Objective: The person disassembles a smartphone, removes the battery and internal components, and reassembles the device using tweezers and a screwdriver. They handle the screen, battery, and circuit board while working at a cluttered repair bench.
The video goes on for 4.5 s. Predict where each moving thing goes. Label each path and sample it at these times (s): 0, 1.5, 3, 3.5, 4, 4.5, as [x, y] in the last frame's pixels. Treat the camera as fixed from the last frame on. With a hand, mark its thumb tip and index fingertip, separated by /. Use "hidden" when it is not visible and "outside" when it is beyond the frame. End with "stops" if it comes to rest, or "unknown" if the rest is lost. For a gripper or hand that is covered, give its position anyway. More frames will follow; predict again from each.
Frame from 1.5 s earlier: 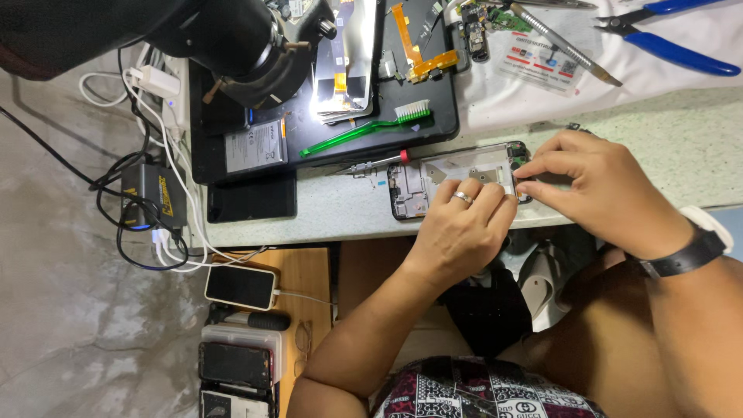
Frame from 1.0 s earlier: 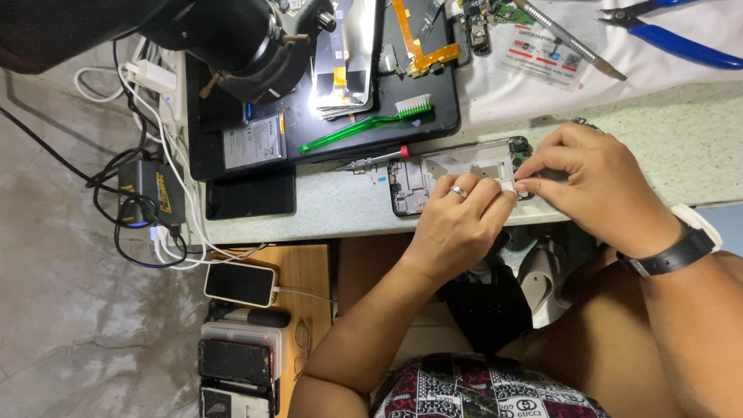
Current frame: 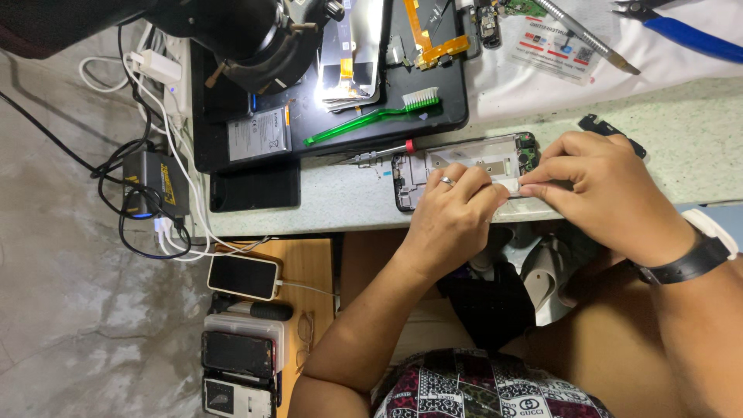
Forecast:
left hand: [496, 200]/[502, 195] [497, 215]/[503, 199] [433, 219]/[434, 208] [439, 212]/[438, 205] [433, 216]/[448, 205] [466, 217]/[476, 202]
right hand: [529, 193]/[531, 184] [527, 193]/[526, 181] [530, 235]/[502, 199] [532, 236]/[494, 200] stops

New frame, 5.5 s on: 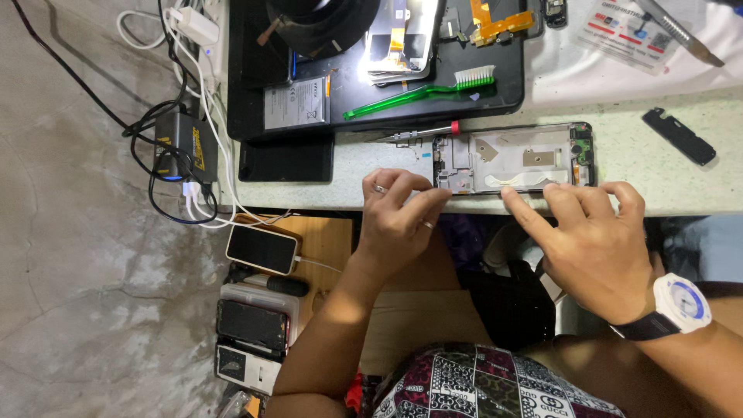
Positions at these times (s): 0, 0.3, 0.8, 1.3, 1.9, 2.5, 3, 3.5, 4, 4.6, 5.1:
left hand: [445, 199]/[446, 192] [466, 203]/[459, 192] [466, 195]/[464, 191] [447, 188]/[440, 182] [470, 199]/[472, 192] [469, 197]/[475, 196] [458, 199]/[473, 192] [496, 211]/[507, 191] [510, 212]/[526, 184] [540, 220]/[551, 182] [553, 221]/[564, 183]
right hand: [557, 223]/[507, 191] [549, 221]/[497, 192] [552, 220]/[494, 190] [552, 217]/[491, 189] [549, 218]/[492, 187] [554, 223]/[499, 188] [552, 222]/[509, 186] [631, 217]/[578, 191] [629, 223]/[578, 191] [637, 205]/[593, 180] [626, 214]/[573, 192]

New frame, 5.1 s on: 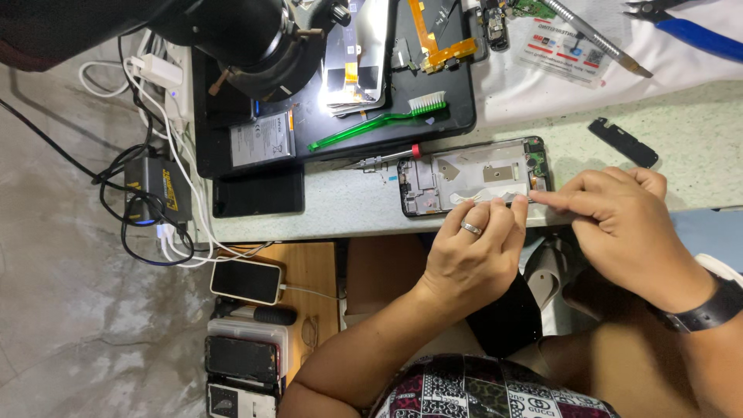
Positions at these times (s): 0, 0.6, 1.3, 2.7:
black plastic speaker cover: [623, 143] [623, 143] [623, 143] [546, 165]
right hand: [585, 217]/[533, 200] [583, 220]/[531, 195] [564, 227]/[541, 200] [558, 175]/[558, 151]

